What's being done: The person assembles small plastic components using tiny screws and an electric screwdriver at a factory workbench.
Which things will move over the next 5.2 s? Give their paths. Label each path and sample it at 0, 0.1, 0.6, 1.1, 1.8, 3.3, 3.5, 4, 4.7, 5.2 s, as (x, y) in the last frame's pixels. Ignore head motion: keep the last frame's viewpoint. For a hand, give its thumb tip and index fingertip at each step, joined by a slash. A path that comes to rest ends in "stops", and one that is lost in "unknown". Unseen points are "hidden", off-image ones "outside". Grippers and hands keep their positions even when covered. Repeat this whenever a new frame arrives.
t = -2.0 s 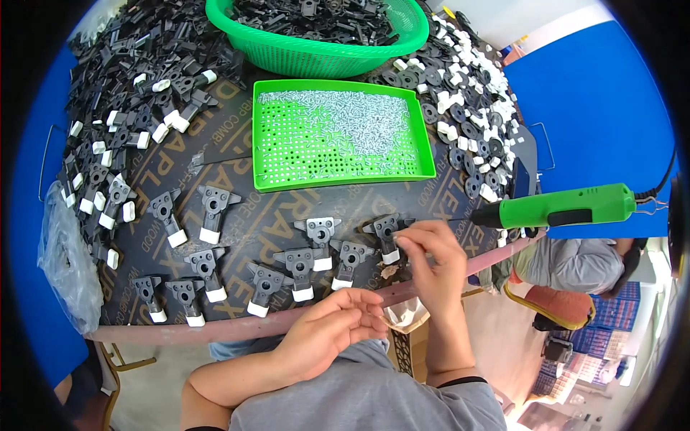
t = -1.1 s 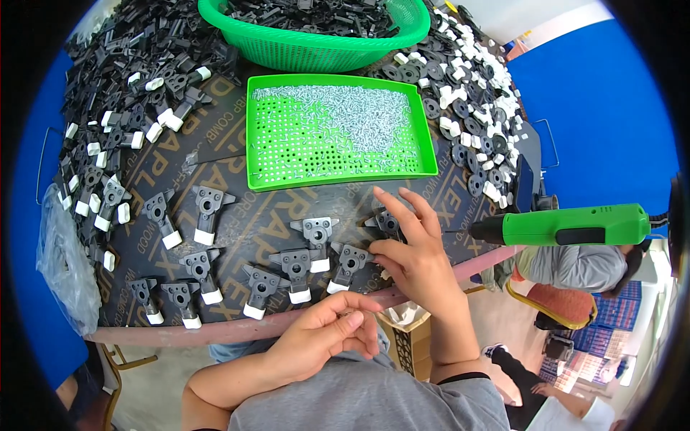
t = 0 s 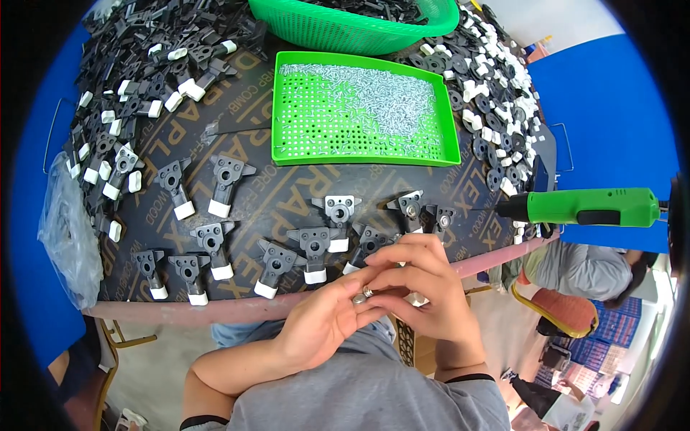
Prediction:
handful of small metal bearings: (360, 298) (359, 299) hidden hidden (359, 297) (332, 298) hidden hidden hidden hidden
small metal bearing: (368, 291) (367, 292) (369, 292) (372, 293) (372, 243) (368, 247) (368, 247) hidden hidden hidden
small metal bearing: hidden hidden hidden hidden hidden hidden (315, 293) (324, 305) (305, 250) (305, 250)
left hand: (352, 279)/(388, 265) (353, 281)/(387, 266) (360, 291)/(385, 271) unknown
right hand: (374, 301)/(375, 284) (372, 303)/(376, 287) (372, 302)/(379, 286) (374, 305)/(379, 286) (380, 258)/(384, 239) (358, 216)/(356, 204) (346, 295)/(342, 268) (334, 316)/(337, 295) (338, 273)/(340, 252) (317, 322)/(318, 307)

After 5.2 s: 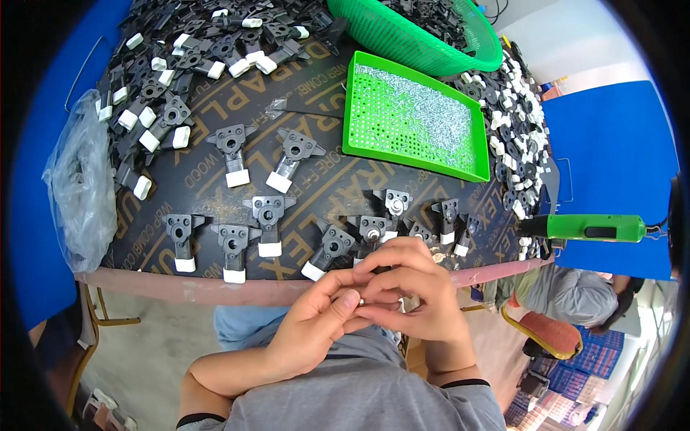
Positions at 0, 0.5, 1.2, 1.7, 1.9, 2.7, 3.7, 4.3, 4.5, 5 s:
handful of small metal bearings: hidden (339, 329) (332, 291) hidden hidden hidden hidden (268, 298) (266, 295) (261, 289)
small metal bearing: (361, 302) (334, 245) (334, 246) hidden hidden hidden hidden hidden hidden hidden
small metal bearing: hidden hidden hidden hidden (304, 270) (294, 151) stops
small metal bearing: hidden hidden hidden hidden hidden hidden (285, 267) (264, 217) stops
left hand: (351, 290)/(372, 277) (337, 306)/(352, 312) (318, 277)/(341, 277) (300, 267)/(323, 255) (290, 261)/(314, 247) (262, 255)/(289, 237) (270, 270)/(294, 253) (258, 282)/(282, 268) (252, 276)/(276, 256) (252, 278)/(276, 255)
right hand: (361, 309)/(369, 292) (347, 260)/(350, 239) (375, 275)/(373, 253) (318, 292)/(306, 267) (313, 282)/(300, 260) (295, 258)/(278, 224) (304, 266)/(282, 249) (296, 254)/(278, 229) (279, 295)/(259, 275) (277, 286)/(265, 272)

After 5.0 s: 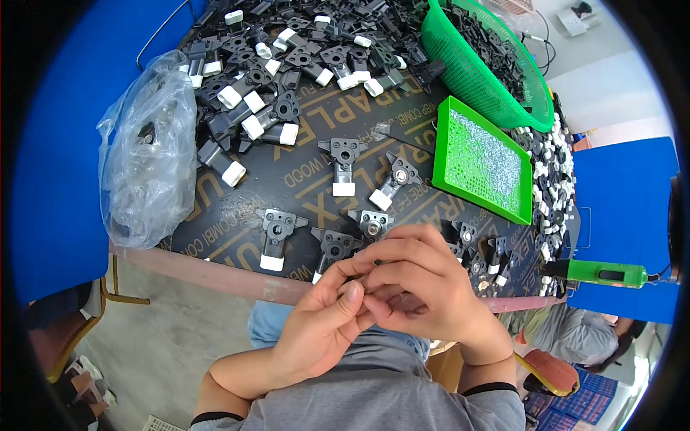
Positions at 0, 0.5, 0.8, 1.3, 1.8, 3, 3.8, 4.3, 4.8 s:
handful of small metal bearings: (352, 295) (348, 289) (346, 285) hidden hidden (342, 298) (340, 306) (351, 333) hidden
small metal bearing: hidden hidden hidden hidden hidden (350, 306) (350, 301) (357, 232) (334, 247)
left hand: (349, 284)/(373, 265) (352, 282)/(376, 272) (347, 281)/(370, 276) (372, 321)/(392, 309) (363, 305)/(394, 298) (305, 251)/(371, 245) (280, 258)/(361, 243) (348, 299)/(371, 289) (349, 312)/(362, 312)
right hand: (371, 293)/(373, 280) (391, 273)/(396, 260) (393, 248)/(391, 233) (382, 244)/(381, 229) (380, 229)/(386, 219) (361, 148)/(375, 143) (360, 294)/(358, 288) (362, 246)/(364, 237) (359, 248)/(353, 233)

